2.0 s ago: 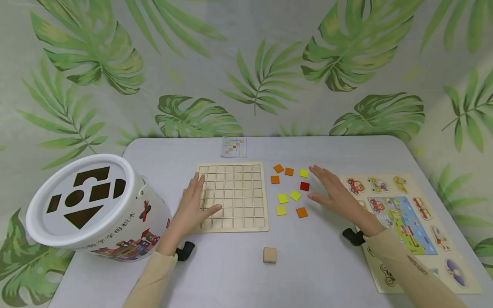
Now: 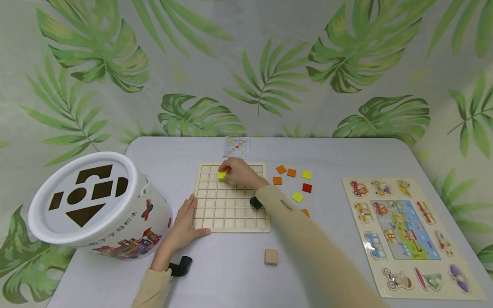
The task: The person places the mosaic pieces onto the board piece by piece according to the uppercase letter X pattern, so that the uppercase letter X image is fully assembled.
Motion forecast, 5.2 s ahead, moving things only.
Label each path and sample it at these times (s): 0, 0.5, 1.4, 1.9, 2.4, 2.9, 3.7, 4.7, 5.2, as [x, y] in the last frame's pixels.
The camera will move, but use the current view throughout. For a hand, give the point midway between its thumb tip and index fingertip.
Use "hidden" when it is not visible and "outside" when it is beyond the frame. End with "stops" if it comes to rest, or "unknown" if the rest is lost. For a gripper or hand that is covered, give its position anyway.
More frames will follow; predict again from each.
orange square mosaic tile: [277, 181] [277, 181] [277, 181] [278, 181] [279, 181] [269, 175] [250, 176] stops
right hand: [226, 175] [217, 176] [269, 171] [281, 182] [282, 181] [272, 175] [254, 176] [309, 174] [304, 173]

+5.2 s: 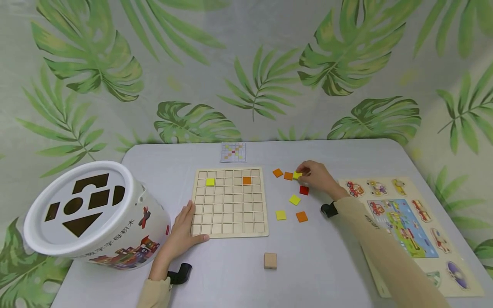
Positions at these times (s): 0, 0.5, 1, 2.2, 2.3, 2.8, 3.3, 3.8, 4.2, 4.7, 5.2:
yellow square mosaic tile: [297, 175] [251, 180] [220, 189] stops
orange square mosaic tile: [288, 176] [288, 176] [288, 176] [288, 176] [288, 176] [288, 176] [282, 174] [242, 185] [237, 188] stops
right hand: [300, 176] [254, 181] [224, 188] [275, 172] [285, 171] [292, 176] [285, 174] [247, 185] [242, 188] [271, 177] [307, 190]

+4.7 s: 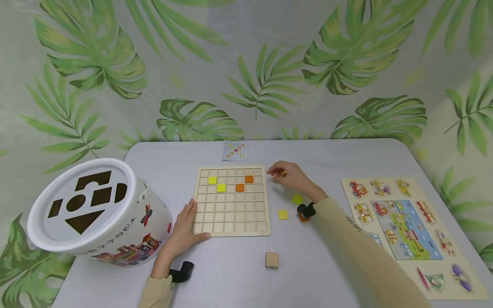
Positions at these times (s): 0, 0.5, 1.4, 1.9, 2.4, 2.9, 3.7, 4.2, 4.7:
red square mosaic tile: [307, 190] [307, 190] [265, 187] [232, 196] stops
orange square mosaic tile: [303, 218] [303, 218] [303, 218] [303, 218] [303, 218] [303, 218] [304, 217] [283, 206] [232, 203]
right hand: [274, 177] [310, 189] [269, 188] [235, 196] [235, 194] [285, 189] [307, 215] [287, 204] [236, 203]

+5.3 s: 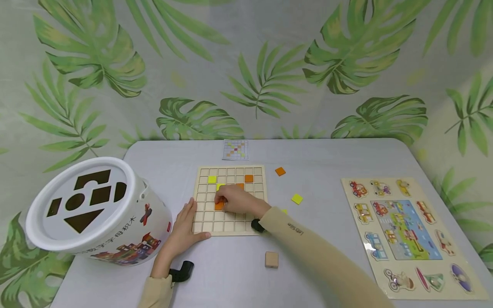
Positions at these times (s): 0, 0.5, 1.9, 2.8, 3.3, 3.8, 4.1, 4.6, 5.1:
yellow square mosaic tile: [297, 198] [297, 198] [295, 199] [240, 205] stops
orange square mosaic tile: [280, 171] [280, 171] [280, 171] [280, 171] [280, 171] [280, 172] [281, 172] [279, 171] [242, 190]
right hand: [225, 204] [269, 175] [297, 198] [243, 205] [246, 199] [283, 170] [284, 171] [282, 172] [245, 191]

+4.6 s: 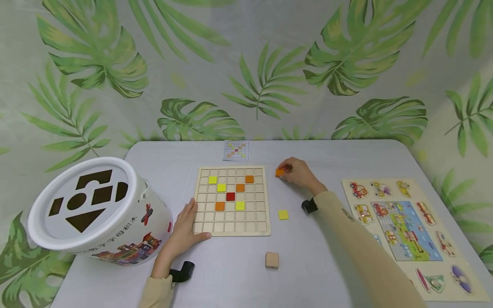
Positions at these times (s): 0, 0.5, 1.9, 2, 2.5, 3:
orange square mosaic tile: [280, 172] [242, 191] [209, 217] stops
right hand: [282, 173] [246, 192] [215, 217] [215, 217] [216, 215] [266, 200]

